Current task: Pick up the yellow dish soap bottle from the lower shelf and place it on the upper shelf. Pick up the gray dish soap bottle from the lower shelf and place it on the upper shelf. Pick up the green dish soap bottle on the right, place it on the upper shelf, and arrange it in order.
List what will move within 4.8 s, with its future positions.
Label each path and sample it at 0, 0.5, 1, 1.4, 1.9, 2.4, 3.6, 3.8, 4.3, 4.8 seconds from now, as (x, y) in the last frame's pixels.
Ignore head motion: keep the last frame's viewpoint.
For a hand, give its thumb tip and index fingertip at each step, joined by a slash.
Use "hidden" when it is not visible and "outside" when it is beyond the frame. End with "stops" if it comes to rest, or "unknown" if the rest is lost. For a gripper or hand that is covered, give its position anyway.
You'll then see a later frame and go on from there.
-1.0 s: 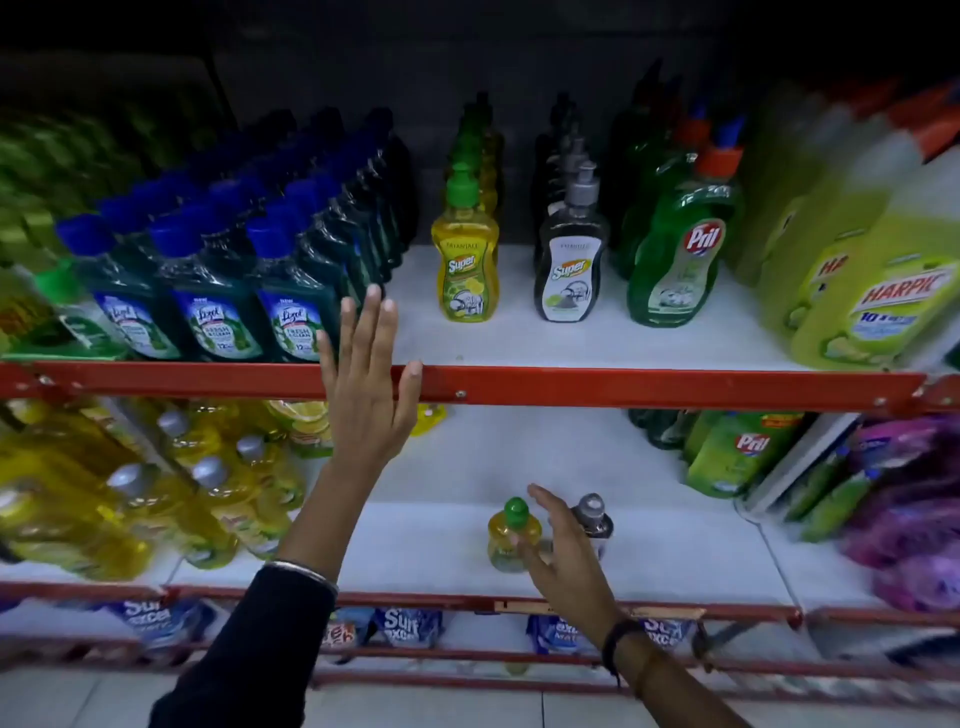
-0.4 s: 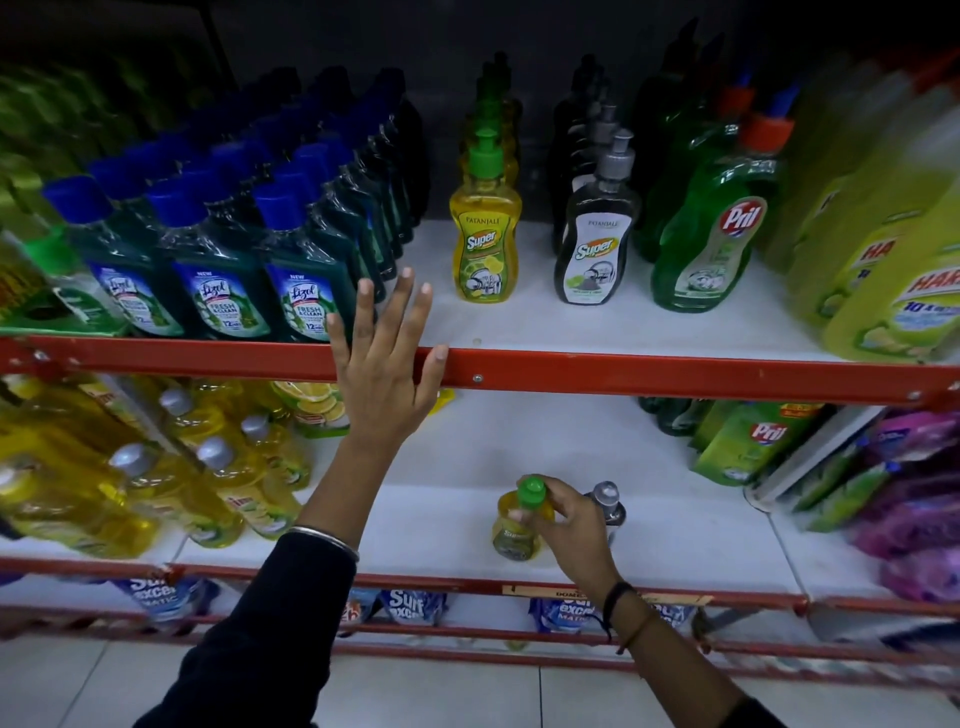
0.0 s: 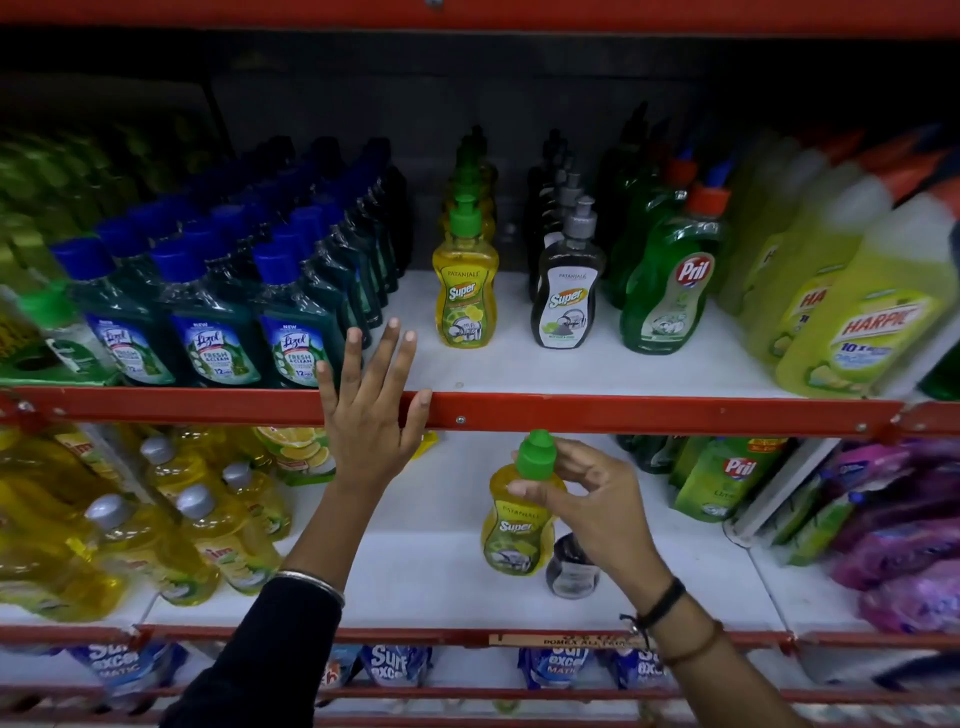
yellow dish soap bottle with green cap: (521, 512) (526, 322) (460, 315) stops
gray dish soap bottle with gray cap: (573, 567) (573, 567) (573, 567) (573, 567) (573, 567) (588, 563) (578, 323) stops
left hand: (422, 378)/(399, 324) (426, 392)/(407, 337) (420, 376)/(394, 322) (420, 376)/(397, 322) (449, 357)/(424, 303) (444, 358)/(422, 305) (448, 358)/(417, 302) (455, 355)/(403, 298) (582, 318)/(554, 249) (566, 325)/(532, 263)
right hand: (516, 491)/(521, 445) (528, 264)/(543, 224) (451, 269)/(455, 237) (538, 290)/(541, 263) (588, 551)/(595, 507) (586, 580)/(580, 544) (570, 322)/(581, 282) (577, 333)/(581, 292) outside outside

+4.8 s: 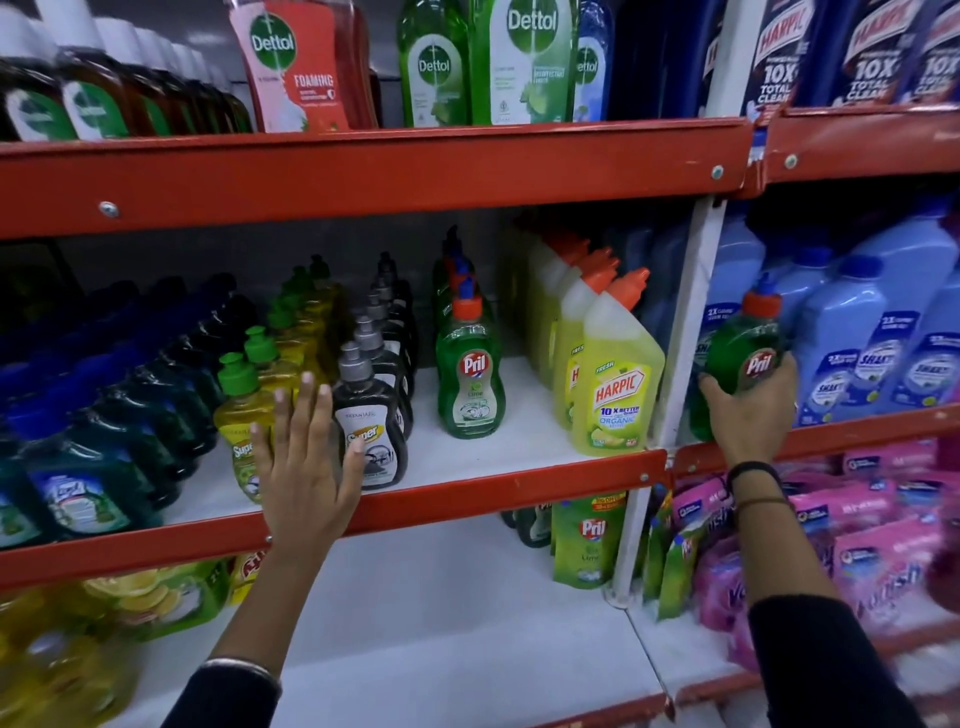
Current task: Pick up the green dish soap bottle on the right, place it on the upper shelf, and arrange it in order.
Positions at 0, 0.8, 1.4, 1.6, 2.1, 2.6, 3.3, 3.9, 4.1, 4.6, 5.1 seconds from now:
green Pril dish soap bottle: (742, 363) (601, 362) (481, 395) stops
left hand: (352, 431)/(313, 380) (353, 433)/(318, 380) (360, 438)/(328, 383) (354, 438)/(322, 386) (446, 411)/(438, 381) (437, 415)/(431, 373) (426, 431)/(434, 385) (283, 428)/(322, 378) (283, 428)/(328, 379) (276, 441)/(319, 390) (119, 456)/(185, 386)
right hand: (704, 374)/(782, 354) (550, 374)/(644, 340) (433, 402)/(515, 376) (433, 402)/(512, 380) (544, 392)/(508, 393) (545, 396)/(504, 403) (541, 395)/(506, 398) (386, 420)/(373, 389) (402, 421)/(388, 390) (409, 429)/(398, 405) (281, 435)/(290, 416)

